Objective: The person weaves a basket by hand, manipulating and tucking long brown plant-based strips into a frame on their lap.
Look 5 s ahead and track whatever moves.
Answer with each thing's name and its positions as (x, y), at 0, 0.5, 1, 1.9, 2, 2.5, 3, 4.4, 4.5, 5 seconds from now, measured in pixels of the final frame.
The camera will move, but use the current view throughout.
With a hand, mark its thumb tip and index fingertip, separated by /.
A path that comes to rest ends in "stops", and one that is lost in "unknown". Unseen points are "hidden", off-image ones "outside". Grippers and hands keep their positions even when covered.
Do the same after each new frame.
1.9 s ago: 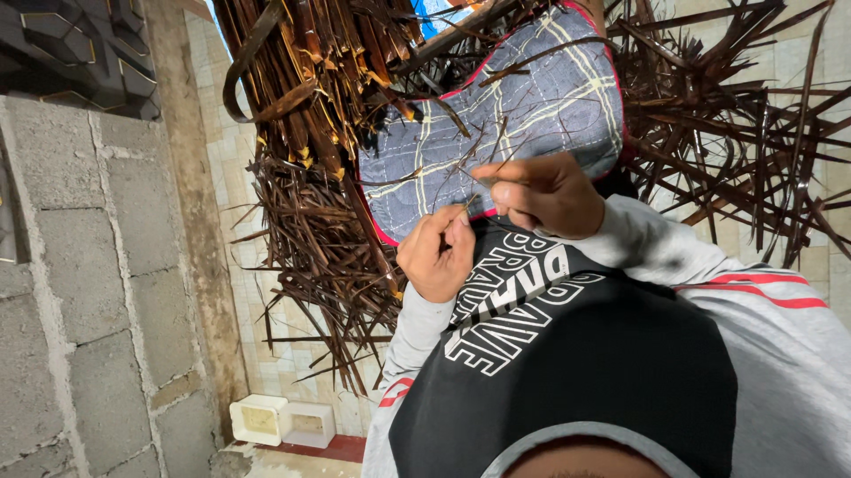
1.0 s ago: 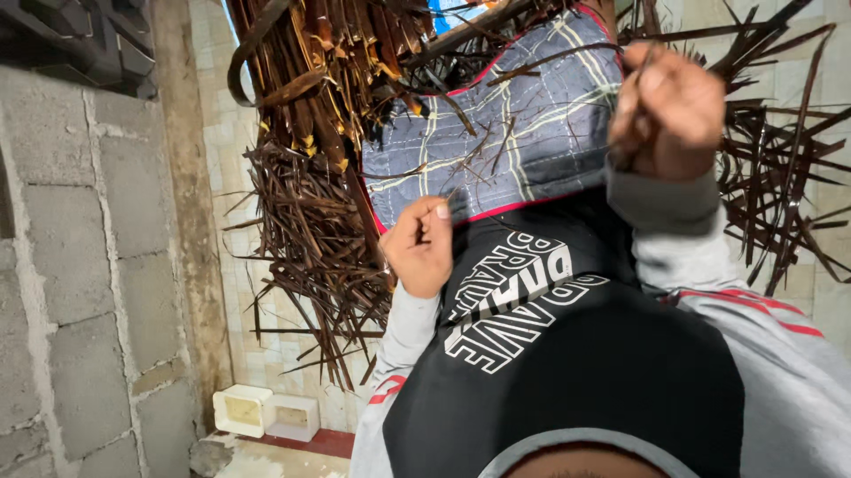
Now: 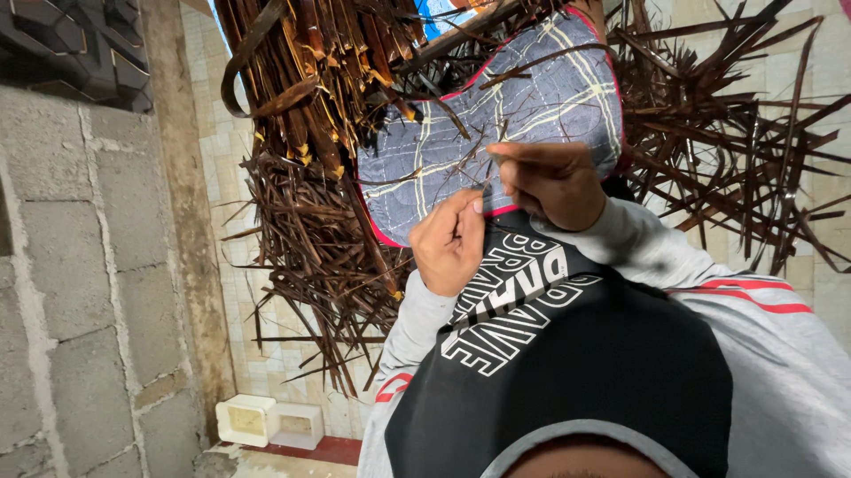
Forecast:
thin brown palm leaf rib: (495, 157) (573, 141) (520, 138) (332, 102) (363, 108) (501, 61) (559, 62) (538, 84) (547, 77) (537, 86)
small metal knife: (497, 167) (733, 60) (585, 112) (503, 217) (491, 196) (467, 176) (472, 170) (504, 163) (475, 180) (532, 119)
left hand: (474, 199)/(480, 193) (459, 198)/(468, 193) (444, 202)/(452, 197) (358, 157)/(321, 132) (367, 152)/(340, 129) (430, 168)/(427, 158) (447, 172)/(446, 167) (448, 198)/(451, 193) (447, 197)/(451, 193) (446, 214)/(450, 210)
right hand: (509, 172)/(497, 144) (742, 69)/(694, 30) (584, 108)/(571, 114) (490, 234)/(482, 216) (486, 208)/(466, 187) (475, 193)/(454, 155) (472, 180)/(451, 159) (499, 164)/(481, 154) (489, 182)/(470, 165) (537, 126)/(519, 89)

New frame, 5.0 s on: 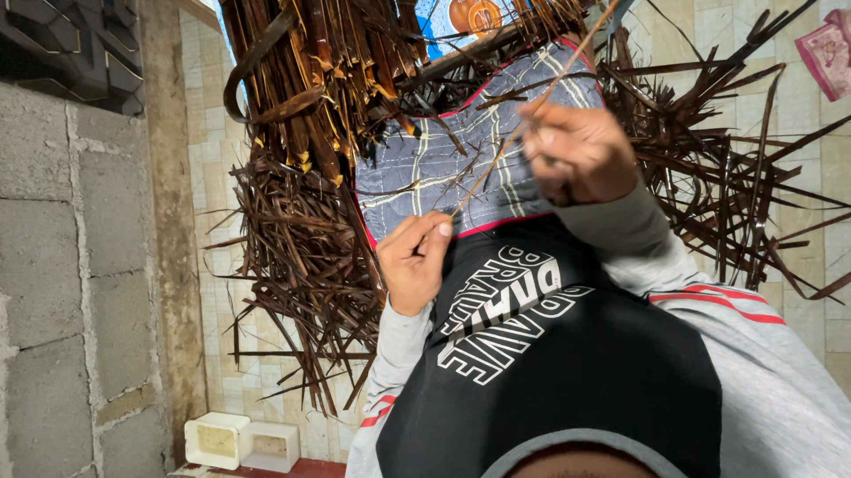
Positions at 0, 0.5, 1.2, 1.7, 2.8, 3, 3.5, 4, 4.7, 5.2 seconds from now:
thin brown palm leaf rib: (539, 106) (531, 101) (552, 100) (545, 91) (522, 108) (536, 99) (520, 98) (543, 115) (494, 104) (550, 103)
small metal knife: (532, 137) (491, 185) (531, 134) (482, 190) (484, 186) (489, 179) (482, 187) (571, 111) (502, 179) (513, 154)
left hand: (448, 223)/(451, 219) (448, 218)/(451, 215) (432, 224)/(435, 217) (459, 200)/(465, 195) (457, 210)/(464, 203) (455, 211)/(461, 204) (454, 217)/(461, 211) (437, 242)/(446, 234) (443, 222)/(451, 220) (441, 230)/(448, 226)
right hand: (537, 143)/(521, 109) (496, 184)/(482, 184) (534, 141)/(522, 117) (492, 194)/(476, 175) (495, 192)/(480, 161) (500, 185)/(484, 170) (497, 193)/(477, 173) (575, 109)/(556, 81) (492, 190)/(486, 157) (513, 150)/(508, 162)

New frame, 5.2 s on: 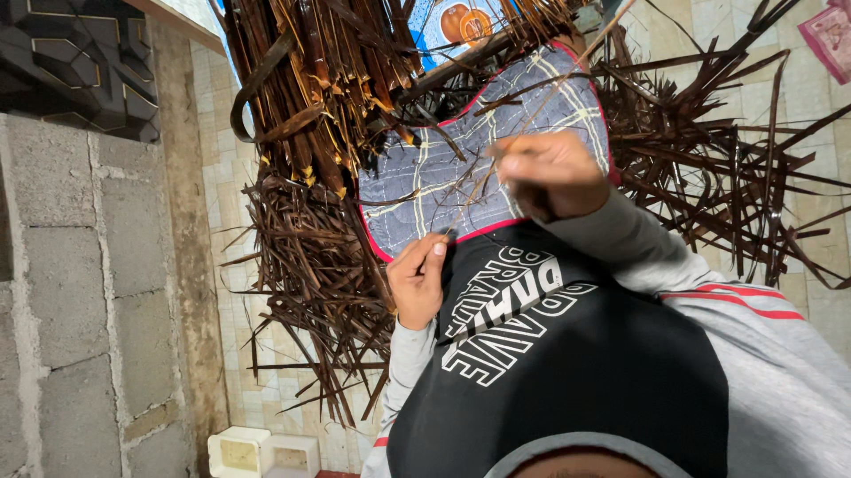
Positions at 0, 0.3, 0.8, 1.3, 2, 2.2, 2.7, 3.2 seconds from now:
thin brown palm leaf rib: (539, 113) (530, 114) (488, 126) (535, 118) (537, 116) (599, 95) (499, 133) (533, 141)
small metal knife: (505, 165) (514, 155) (473, 223) (482, 193) (498, 168) (533, 155) (443, 238) (445, 238)
left hand: (440, 241)/(447, 238) (430, 243)/(436, 236) (426, 235)/(431, 228) (440, 238)/(446, 230) (442, 230)/(447, 220) (446, 186)/(443, 167) (493, 120)/(471, 96) (498, 123)/(478, 94)
right hand: (505, 161)/(501, 173) (518, 156)/(501, 133) (484, 227)/(452, 198) (494, 194)/(472, 170) (500, 167)/(485, 160) (542, 132)/(524, 147) (442, 238)/(452, 249) (440, 245)/(444, 253)

